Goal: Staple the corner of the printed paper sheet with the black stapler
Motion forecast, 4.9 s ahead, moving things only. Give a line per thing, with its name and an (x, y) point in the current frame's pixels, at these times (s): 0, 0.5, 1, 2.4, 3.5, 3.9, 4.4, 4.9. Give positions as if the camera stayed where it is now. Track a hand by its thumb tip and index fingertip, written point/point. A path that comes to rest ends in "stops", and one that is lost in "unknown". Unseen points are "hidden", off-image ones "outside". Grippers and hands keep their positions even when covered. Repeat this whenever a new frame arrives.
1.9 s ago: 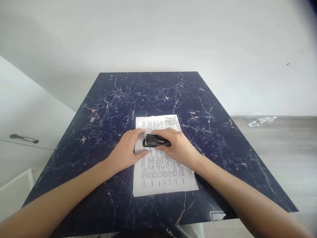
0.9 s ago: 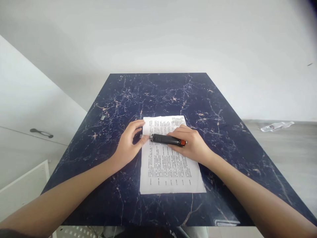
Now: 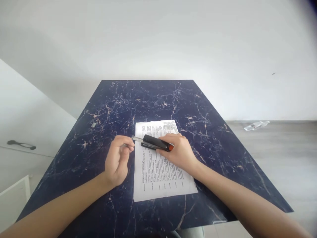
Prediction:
strip of staples: (94, 125) (94, 125) hidden (137, 140) (138, 143) hidden hidden hidden
strip of staples: hidden hidden (187, 114) (196, 114) stops
left hand: (126, 147)/(132, 144) (151, 169)/(155, 158) (107, 122)/(105, 117) (137, 140)/(139, 139) (137, 144)/(140, 142) (135, 147)/(141, 137) (143, 148)/(149, 145) (132, 133)/(134, 130)
right hand: (160, 149)/(158, 146) (157, 166)/(144, 166) (191, 118)/(190, 117) (156, 152)/(150, 139) (158, 150)/(152, 140) (158, 150)/(152, 140) (159, 152)/(151, 144) (158, 156)/(152, 144)

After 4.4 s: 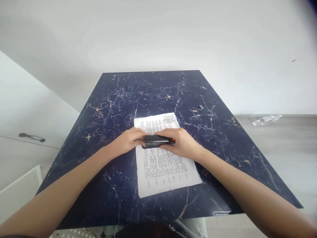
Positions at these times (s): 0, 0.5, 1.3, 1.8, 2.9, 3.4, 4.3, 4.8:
black stapler: (158, 141) (159, 143) (203, 137) (203, 137) hidden (161, 144) (111, 148) (111, 148)
printed paper sheets: (163, 153) (165, 155) (205, 149) (205, 149) hidden (165, 162) (108, 164) (108, 164)
strip of staples: (201, 107) (201, 107) (201, 107) (201, 107) (201, 107) (201, 107) (193, 108) (188, 108)
left hand: (146, 141)/(152, 138) (134, 126)/(136, 124) (121, 119)/(122, 117) (87, 115)/(82, 121) (23, 124)/(32, 133) (16, 136)/(26, 137) (7, 133)/(13, 135) (10, 127)/(18, 132)
right hand: (162, 145)/(154, 138) (160, 149)/(154, 137) (249, 111)/(241, 118) (235, 119)/(235, 122) unknown

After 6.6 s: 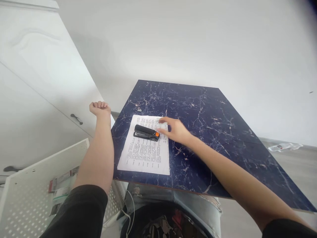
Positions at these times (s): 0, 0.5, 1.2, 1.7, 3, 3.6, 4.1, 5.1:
black stapler: (146, 133) (148, 131) (178, 135) (215, 125) (202, 128) (200, 128) (198, 128) (196, 128)
printed paper sheets: (147, 143) (153, 144) (185, 150) (178, 147) (181, 146) (186, 146) stops
left hand: (93, 102)/(95, 109) (94, 97)/(96, 107) (143, 95)/(140, 103) (169, 122)/(170, 119) (173, 118)/(171, 118) (177, 120)/(175, 121) stops
right hand: (159, 129)/(158, 122) (149, 135)/(149, 130) (179, 137)/(180, 133) (213, 129)/(218, 127) (204, 118)/(209, 127) (202, 118)/(207, 127) (201, 118)/(205, 126) (199, 119)/(203, 128)

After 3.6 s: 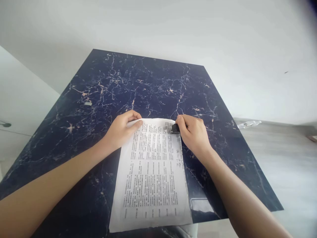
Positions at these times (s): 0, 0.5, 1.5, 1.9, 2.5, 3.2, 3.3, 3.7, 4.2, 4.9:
black stapler: (177, 129) (174, 128) (171, 129) (169, 129) (176, 128) (194, 120) (195, 120) (196, 120) (155, 129) (156, 132)
printed paper sheets: (152, 170) (153, 169) (152, 170) (152, 170) (153, 171) (156, 155) stops
left hand: (143, 122)/(142, 122) (143, 122)/(143, 123) (143, 122)/(143, 123) (143, 123)/(143, 123) (142, 123)/(142, 123) (140, 124)/(142, 119) (142, 132)/(147, 130) (148, 149)/(155, 126) (149, 146)/(149, 114) (143, 139)/(146, 114)
right hand: (180, 117)/(185, 130) (178, 117)/(182, 129) (175, 118)/(179, 131) (173, 119)/(175, 131) (180, 115)/(182, 130) (200, 106)/(202, 119) (199, 106)/(204, 120) (197, 126)/(196, 119) (157, 134)/(154, 123) (170, 137)/(161, 130)

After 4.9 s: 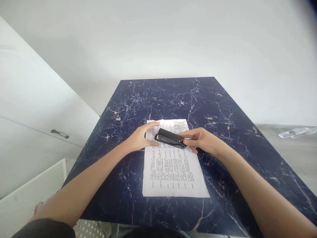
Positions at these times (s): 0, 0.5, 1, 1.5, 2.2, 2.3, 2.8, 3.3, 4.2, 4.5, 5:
strip of staples: hidden hidden hidden hidden hidden (194, 119) (215, 117) (219, 119) stops
strip of staples: (118, 119) (118, 119) (118, 119) (118, 119) (118, 119) (120, 120) (133, 123) (150, 127) (152, 132) (152, 132) hidden
left hand: (160, 144)/(161, 124) (160, 140)/(160, 121) (151, 121)/(160, 121) (141, 115)/(144, 111) (160, 136)/(166, 125) (142, 121)/(144, 116) (119, 119)/(122, 119) (150, 129)/(151, 126) (153, 134)/(157, 131) stops
right hand: (183, 142)/(175, 137) (175, 143)/(172, 139) (180, 143)/(163, 140) (173, 144)/(172, 137) (183, 136)/(175, 134) (198, 123)/(195, 121) (214, 116)/(213, 116) (182, 131)/(179, 133) (180, 133)/(178, 138) stops

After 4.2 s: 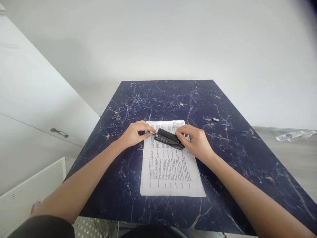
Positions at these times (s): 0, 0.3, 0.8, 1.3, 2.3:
left hand: (152, 134)/(156, 131) (152, 135)/(155, 131) (152, 135)/(155, 131) (151, 135)/(156, 132) (146, 125)/(148, 122)
right hand: (179, 132)/(177, 138) (179, 132)/(177, 138) (179, 132)/(177, 138) (178, 133)/(176, 137) (171, 147)/(167, 136)

